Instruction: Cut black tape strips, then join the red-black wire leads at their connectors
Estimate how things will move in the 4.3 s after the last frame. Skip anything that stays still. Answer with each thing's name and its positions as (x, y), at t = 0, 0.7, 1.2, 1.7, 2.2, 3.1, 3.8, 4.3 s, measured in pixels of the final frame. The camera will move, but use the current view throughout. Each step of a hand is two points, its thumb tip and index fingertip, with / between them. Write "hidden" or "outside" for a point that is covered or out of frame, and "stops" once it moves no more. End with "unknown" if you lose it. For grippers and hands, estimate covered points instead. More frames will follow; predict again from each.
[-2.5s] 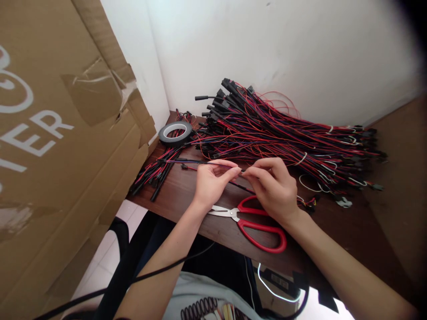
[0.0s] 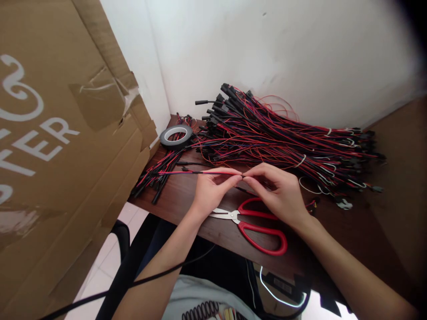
red-black wire harness: (242, 176) (236, 171) (231, 168) (232, 172) (231, 174) (228, 171) stops
left hand: (244, 177)/(243, 174) (222, 158)/(222, 160) (205, 154)/(211, 156) (199, 156)/(206, 157) (205, 167)/(204, 171) (179, 165)/(182, 163) (176, 160)/(179, 153) (176, 161)/(177, 152)
right hand: (246, 178)/(243, 180) (247, 175)/(246, 178) (251, 173)/(255, 180) (254, 183)/(257, 189) (264, 187)/(263, 189) (277, 191)/(282, 194) (281, 173)/(280, 181) (280, 172)/(280, 181)

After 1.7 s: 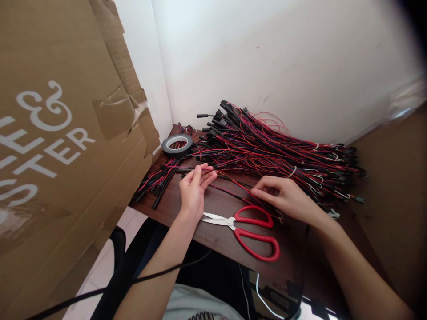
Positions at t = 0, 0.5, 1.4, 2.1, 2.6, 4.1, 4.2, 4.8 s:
left hand: (200, 164)/(206, 165) (205, 174)/(204, 179) (180, 171)/(183, 170) (178, 167)/(181, 160) (178, 168)/(179, 159) (176, 169)/(180, 167) (178, 171)/(182, 168) (179, 170)/(183, 167)
right hand: (251, 191)/(253, 197) (260, 195)/(259, 198) (272, 200)/(277, 203) (275, 182)/(274, 190) (275, 182)/(275, 190) (247, 187)/(243, 192) (248, 188)/(246, 194) (283, 201)/(284, 208)

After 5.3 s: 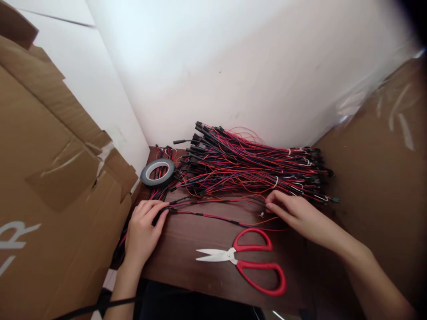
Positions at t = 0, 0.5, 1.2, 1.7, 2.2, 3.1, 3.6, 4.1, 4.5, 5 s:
red-black wire harness: (217, 200) (217, 200) (224, 199) (237, 198) (233, 197) (242, 205) (242, 198) (241, 198) (240, 199) (244, 197)
left hand: (166, 210)/(170, 205) (165, 209)/(168, 204) (165, 209)/(177, 203) (237, 202)/(237, 198) (232, 198)/(233, 200) (235, 207)/(240, 209) (231, 210)/(241, 197) (225, 200)/(235, 199) (226, 201)/(234, 202) (243, 204)/(246, 195)
right hand: (266, 203)/(269, 210) (262, 199)/(260, 196) (273, 194)/(272, 192) (276, 190)/(278, 188) (272, 193)/(271, 190) (258, 203)/(254, 205) (261, 198)/(258, 201) (273, 194)/(268, 188) (267, 199)/(266, 200) (265, 196)/(264, 198)

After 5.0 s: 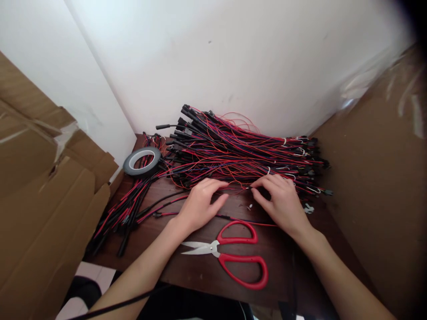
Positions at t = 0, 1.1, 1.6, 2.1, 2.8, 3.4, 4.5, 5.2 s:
red-black wire harness: (231, 188) (240, 184) (241, 184) (237, 184) (238, 187) (238, 185) (234, 189) (228, 184)
left hand: (228, 195)/(232, 187) (236, 185)/(239, 186) (238, 184)/(241, 186) (231, 182)/(234, 184) (232, 190)/(240, 185) (226, 191)/(240, 181) (225, 193)/(226, 193) (220, 185)/(223, 186)
right hand: (253, 188)/(252, 190) (255, 185)/(254, 181) (252, 185)/(252, 183) (252, 185)/(249, 182) (250, 186)/(251, 190) (267, 175)/(265, 177) (265, 177)/(265, 178) (268, 177)/(269, 174)

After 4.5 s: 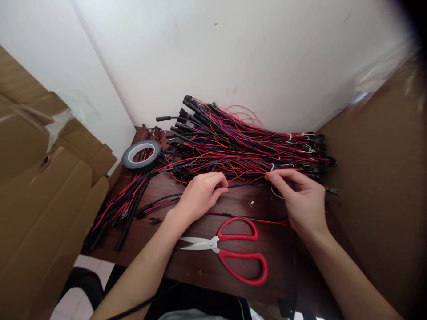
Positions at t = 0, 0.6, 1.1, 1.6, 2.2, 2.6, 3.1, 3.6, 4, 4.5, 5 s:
red-black wire harness: (235, 185) (230, 180) (232, 178) (112, 158) hidden hidden hidden hidden hidden hidden hidden
black tape roll: (141, 155) (141, 155) (141, 155) (141, 155) (142, 156) (141, 150) (69, 109) (126, 188) (136, 166) (133, 164) (128, 179)
left hand: (226, 189)/(227, 190) (221, 181)/(224, 182) (225, 183)/(227, 183) (113, 157)/(126, 158) (133, 164)/(142, 158) (147, 158)/(145, 158) (55, 103)/(78, 117) (105, 167)/(121, 180) (122, 140)/(126, 161) (128, 143)/(129, 162) (121, 151)/(121, 180)
right hand: (268, 174)/(267, 175) (271, 173)/(273, 170) (315, 161)/(322, 158) (301, 166)/(306, 164) (291, 168)/(293, 165) (289, 169)/(289, 166) (288, 169)/(289, 166) (288, 170)/(287, 166) (288, 171)/(288, 167) (291, 168)/(290, 165) (288, 170)/(288, 167)

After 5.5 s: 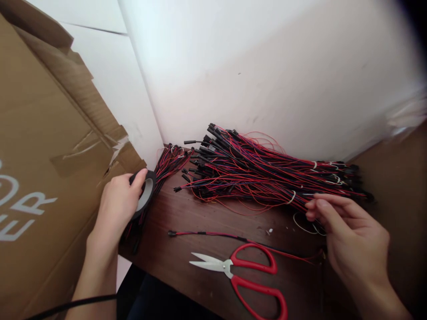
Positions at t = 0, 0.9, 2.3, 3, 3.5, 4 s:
black tape roll: (141, 194) (185, 157) (179, 157) stops
left hand: (150, 171)/(142, 193) (185, 140)/(188, 147) (192, 225)/(195, 228) (192, 224)/(196, 225) stops
right hand: (314, 199)/(315, 196) (310, 199)/(311, 196) (257, 242)/(258, 241) (258, 232)/(259, 238) (258, 230)/(261, 237) (260, 229)/(263, 237)

